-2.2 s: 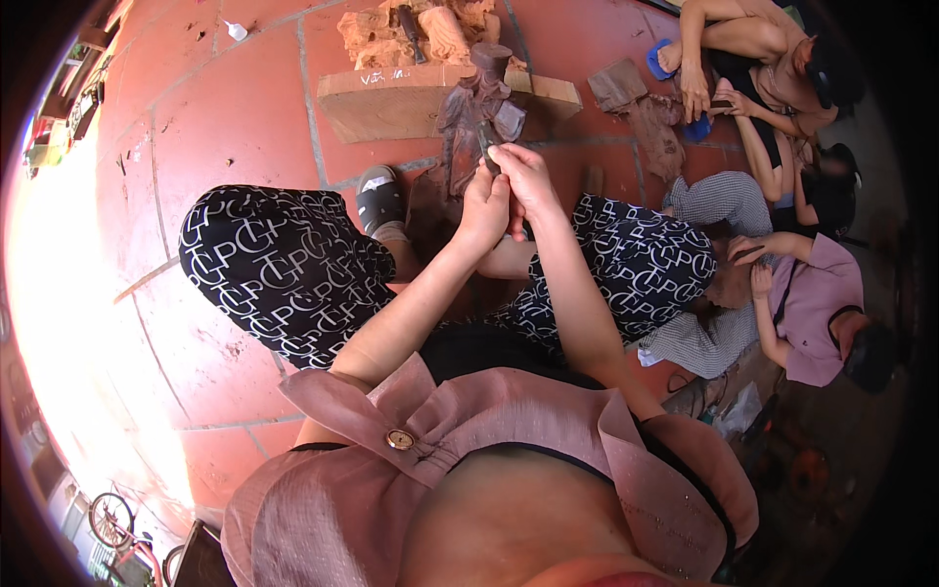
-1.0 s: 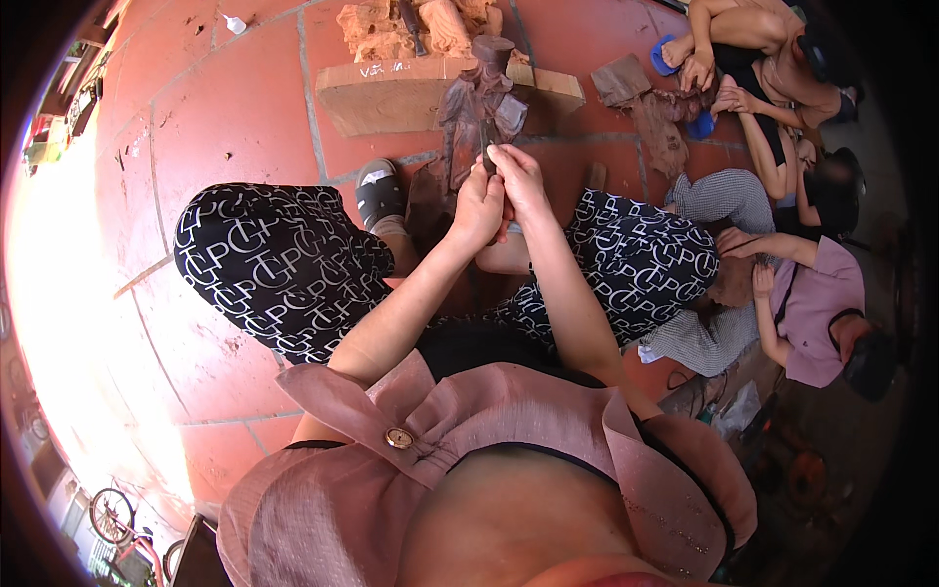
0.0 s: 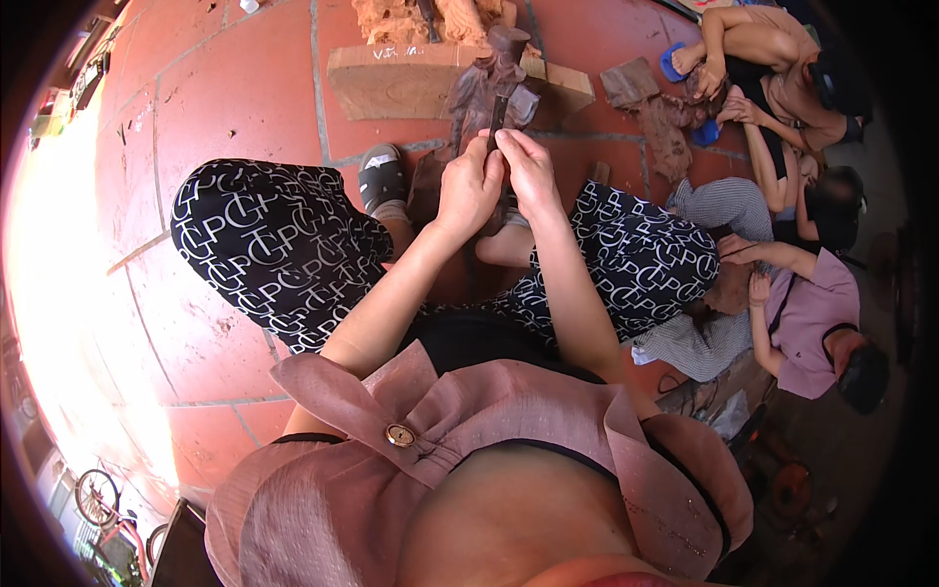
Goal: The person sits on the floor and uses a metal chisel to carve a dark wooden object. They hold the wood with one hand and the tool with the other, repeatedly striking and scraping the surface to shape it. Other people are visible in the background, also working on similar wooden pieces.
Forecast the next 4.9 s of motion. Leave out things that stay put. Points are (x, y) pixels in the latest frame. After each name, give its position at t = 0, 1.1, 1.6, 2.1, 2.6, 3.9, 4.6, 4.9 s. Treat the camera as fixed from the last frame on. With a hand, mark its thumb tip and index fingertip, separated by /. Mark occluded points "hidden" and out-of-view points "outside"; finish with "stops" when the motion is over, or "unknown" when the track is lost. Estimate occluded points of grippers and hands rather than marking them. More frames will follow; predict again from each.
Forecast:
flat metal chisel: (493, 139) (491, 142) (561, 201) (532, 195) (492, 167) (502, 157) (501, 156) (511, 169)
left hand: (496, 153)/(490, 154) (494, 155)/(487, 152) (506, 159)/(499, 129) (500, 199)/(505, 205) (498, 177)/(503, 187) (511, 158)/(517, 168) (508, 157)/(516, 166) (515, 167)/(521, 177)
right hand: (499, 133)/(483, 135) (495, 136)/(483, 144) (571, 178)/(553, 180) (538, 183)/(530, 174) (497, 156)/(493, 171) (499, 135)/(499, 150) (498, 133)/(498, 149) (515, 145)/(510, 159)

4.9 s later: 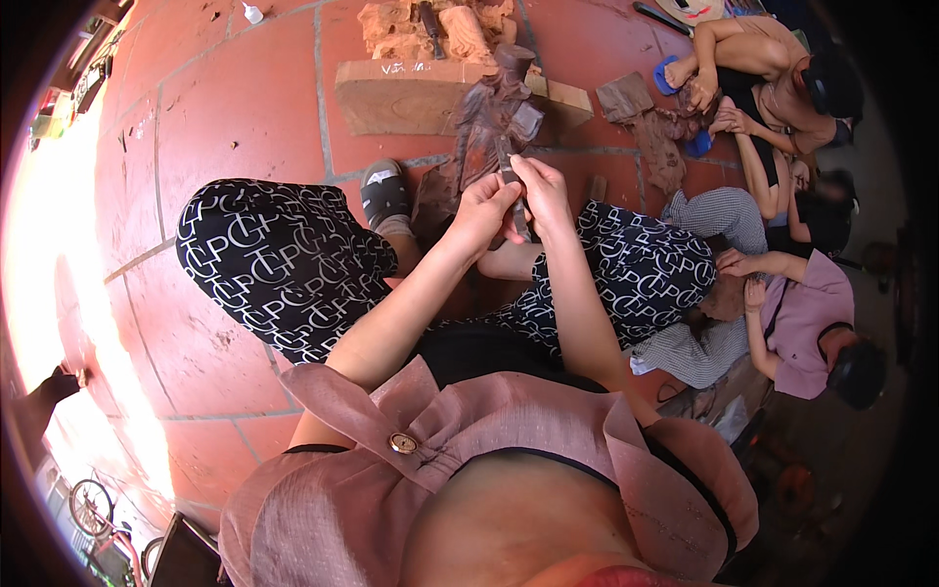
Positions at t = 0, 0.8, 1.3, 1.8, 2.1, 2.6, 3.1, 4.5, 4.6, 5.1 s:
flat metal chisel: (512, 185) (546, 181) (508, 163) (507, 162) (508, 161) (511, 161) (543, 190) (458, 154) (458, 152) (456, 161)
left hand: (516, 183)/(521, 193) (509, 193)/(514, 187) (481, 150)/(499, 156) (482, 148)/(500, 154) (483, 146)/(501, 152) (483, 145)/(503, 151) (494, 161)/(492, 138) (455, 158)/(463, 142) (455, 155)/(465, 138) (450, 168)/(460, 156)
right hand: (515, 161)/(511, 175) (521, 163)/(524, 156) (492, 152)/(493, 145) (496, 149)/(492, 143) (497, 147)/(493, 142) (497, 148)/(495, 143) (524, 175)/(530, 165) (455, 173)/(467, 134) (455, 170)/(467, 132) (453, 187)/(460, 149)

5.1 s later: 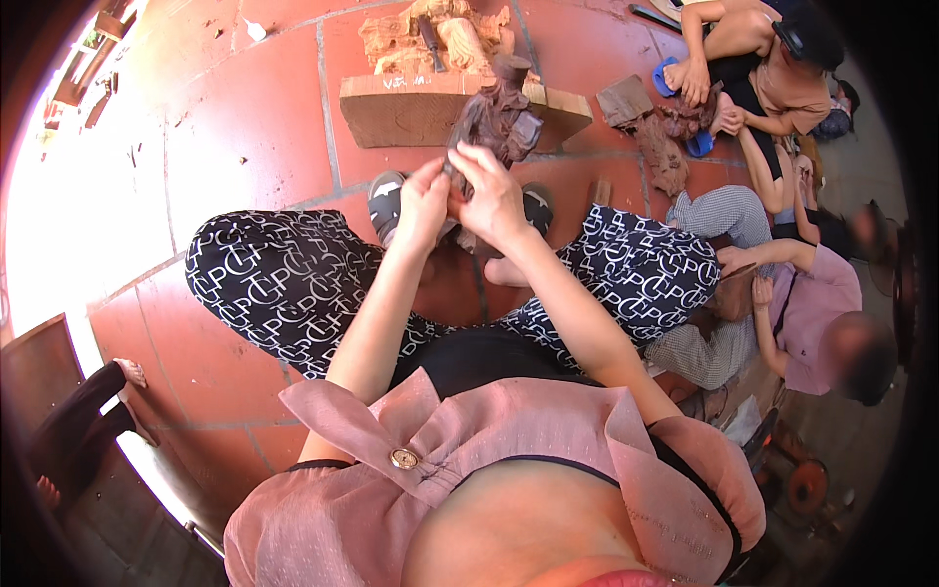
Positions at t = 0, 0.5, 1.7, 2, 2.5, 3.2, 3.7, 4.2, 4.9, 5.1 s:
flat metal chisel: (450, 172) (519, 212) (491, 158) (490, 153) (486, 158) (485, 153) (477, 175) (459, 157) (556, 185) (561, 216)
left hand: (446, 179)/(455, 166) (504, 238)/(510, 240) (493, 161)/(496, 171) (490, 162)/(494, 171) (487, 166)/(491, 175) (485, 162)/(491, 172) (476, 187)/(483, 197) (459, 161)/(466, 169) (456, 118)/(452, 119) (473, 113)/(474, 116)
right hand: (449, 198)/(454, 160) (521, 194)/(506, 197) (502, 151)/(500, 138) (501, 153)/(503, 139) (501, 152)/(501, 139) (499, 147)/(500, 137) (490, 175)/(490, 160) (473, 152)/(471, 134) (533, 197)/(537, 197) (556, 201)/(557, 199)

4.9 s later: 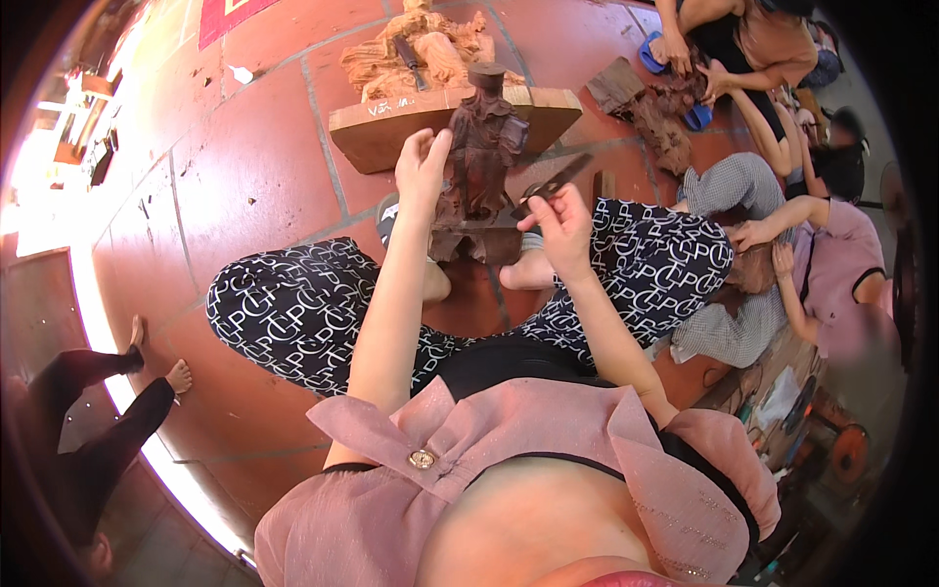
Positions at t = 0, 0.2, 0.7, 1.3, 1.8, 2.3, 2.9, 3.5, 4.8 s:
flat metal chisel: (552, 186) (562, 217) (583, 186) (511, 114) (504, 103) (508, 89) (491, 134) (585, 127) (466, 208)
left hand: (443, 135)/(441, 136) (461, 126)/(463, 128) (458, 170)/(447, 162) (499, 197)/(453, 166) (496, 199)/(453, 169) (495, 194)/(449, 166) (495, 194)/(450, 166) (493, 192)/(447, 164) (470, 207)/(476, 207)
right hand: (531, 201)/(536, 201) (555, 201)/(556, 199) (545, 188)/(544, 177) (484, 118)/(490, 113) (474, 114)/(476, 109) (483, 91)/(489, 93) (463, 130)/(476, 124) (539, 116)/(554, 120) (519, 224)/(510, 202)

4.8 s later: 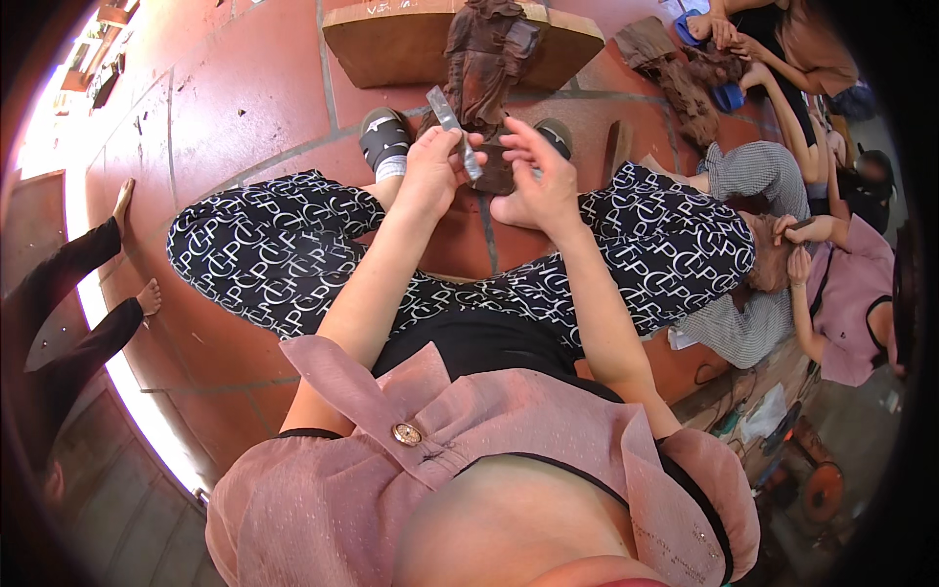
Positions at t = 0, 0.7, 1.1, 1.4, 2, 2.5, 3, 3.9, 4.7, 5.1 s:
flat metal chisel: (455, 132) (479, 108) (479, 105) (480, 119) (477, 133) (485, 105) (479, 135) (444, 121) (448, 128) (483, 153)
left hand: (459, 131)/(466, 133) (483, 119)/(492, 128) (480, 115)/(486, 129) (480, 121)/(487, 132) (473, 129)/(484, 137) (482, 113)/(491, 124) (473, 129)/(482, 142) (439, 107)/(439, 130) (444, 115)/(447, 130) (474, 154)/(487, 169)
right hand: (514, 157)/(507, 131) (485, 103)/(482, 122) (484, 99)/(482, 123) (485, 100)/(482, 123) (483, 104)/(480, 124) (489, 88)/(488, 113) (483, 104)/(485, 129) (448, 92)/(454, 103) (450, 100)/(453, 110) (493, 129)/(495, 148)

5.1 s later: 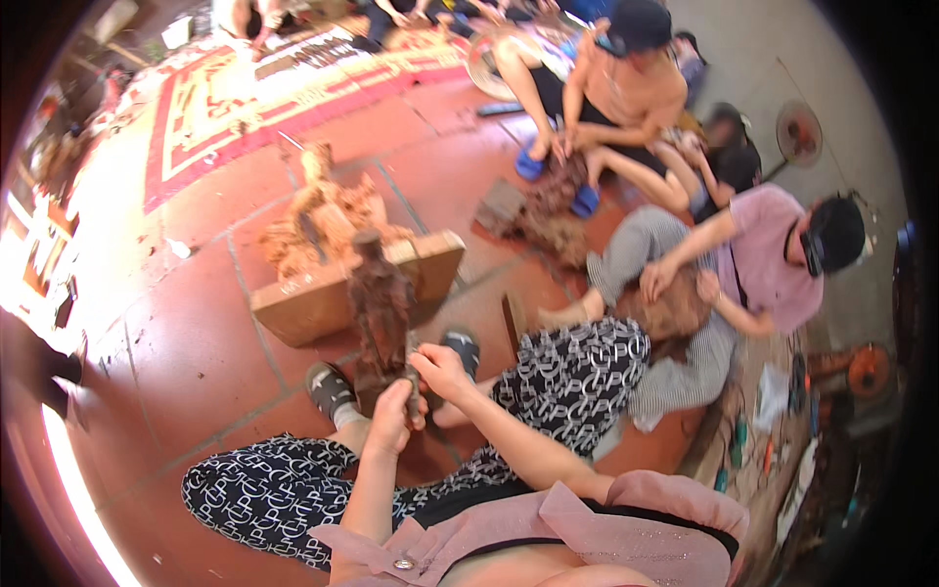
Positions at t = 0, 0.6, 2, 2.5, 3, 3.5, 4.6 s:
flat metal chisel: (412, 376) (421, 355) (450, 329) (414, 281) (420, 300) (407, 309) (414, 272)
left hand: (406, 379)/(420, 387) (362, 343)/(349, 337) (374, 325)/(368, 317) (390, 338)/(368, 320) stops
right hand: (412, 355)/(419, 368) (423, 344)/(418, 343) (417, 328)/(429, 322) (400, 280)/(407, 270) (402, 309)/(401, 301) (397, 318)/(390, 309) (395, 293)/(390, 285)

